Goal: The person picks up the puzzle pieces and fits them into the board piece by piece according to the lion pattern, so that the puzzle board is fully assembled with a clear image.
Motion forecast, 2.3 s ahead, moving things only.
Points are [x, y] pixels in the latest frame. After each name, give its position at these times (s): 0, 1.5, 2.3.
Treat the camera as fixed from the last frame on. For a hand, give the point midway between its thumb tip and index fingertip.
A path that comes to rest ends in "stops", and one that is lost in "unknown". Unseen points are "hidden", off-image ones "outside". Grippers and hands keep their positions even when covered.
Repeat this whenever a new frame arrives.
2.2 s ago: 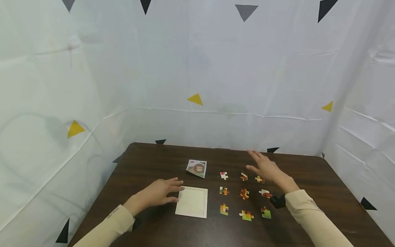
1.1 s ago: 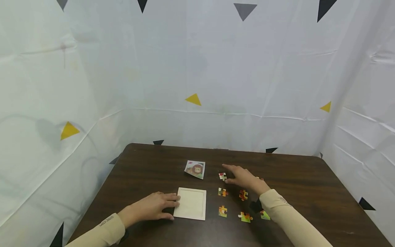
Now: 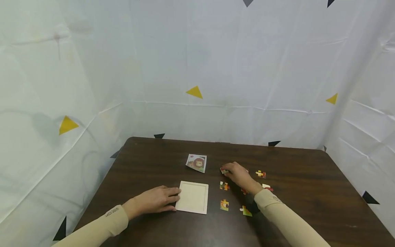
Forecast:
white puzzle piece with red spot: [223, 171] [222, 168] [214, 165]
right hand: [223, 170] [221, 168] [213, 164]

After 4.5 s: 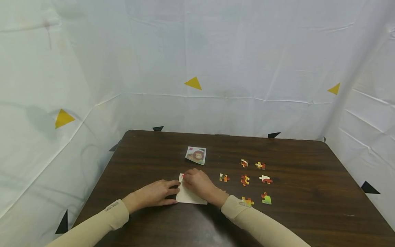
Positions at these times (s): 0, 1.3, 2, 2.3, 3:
right hand: [186, 180] [185, 182] [192, 179] [191, 181] [193, 174]

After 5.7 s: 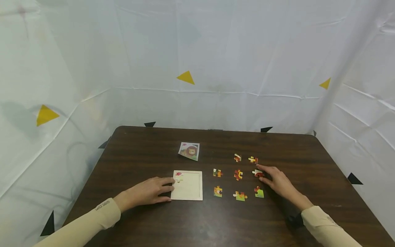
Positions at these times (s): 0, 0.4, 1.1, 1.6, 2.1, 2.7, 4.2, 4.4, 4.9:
white and red-brown puzzle piece: [258, 174] [257, 173] [255, 173] [255, 167] [248, 163] [238, 161] [214, 161] [212, 162] [208, 163]
right hand: [257, 170] [257, 170] [256, 171] [256, 166] [249, 167] [241, 164] [218, 165] [217, 165] [213, 167]

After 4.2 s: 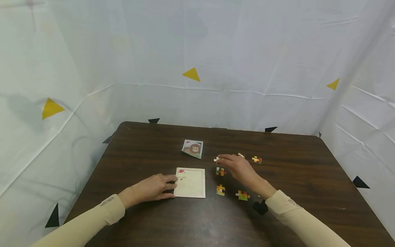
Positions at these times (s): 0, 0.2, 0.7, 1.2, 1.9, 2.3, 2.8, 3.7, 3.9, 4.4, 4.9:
white and red-brown puzzle piece: [217, 160] [216, 161] [211, 162] [206, 163] [200, 166] [196, 168] [195, 169] [191, 171] [190, 172] stops
right hand: [221, 164] [220, 164] [216, 166] [211, 167] [204, 168] [200, 170] [198, 170] [194, 171] [194, 172] [193, 174] [191, 174]

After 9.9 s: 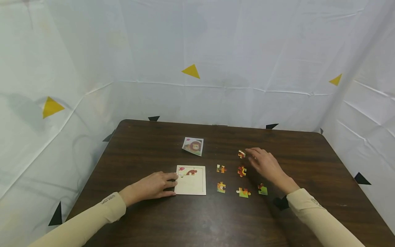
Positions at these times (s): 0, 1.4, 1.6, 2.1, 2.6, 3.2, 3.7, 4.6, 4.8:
orange puzzle piece with white corner: [241, 154] [241, 154] [241, 154] [241, 154] [239, 154] [239, 154] [235, 152] [229, 151] [229, 151]
right hand: [247, 154] [252, 154] [249, 154] [240, 153] [238, 154] [237, 154] [234, 155] [229, 154] [228, 154]

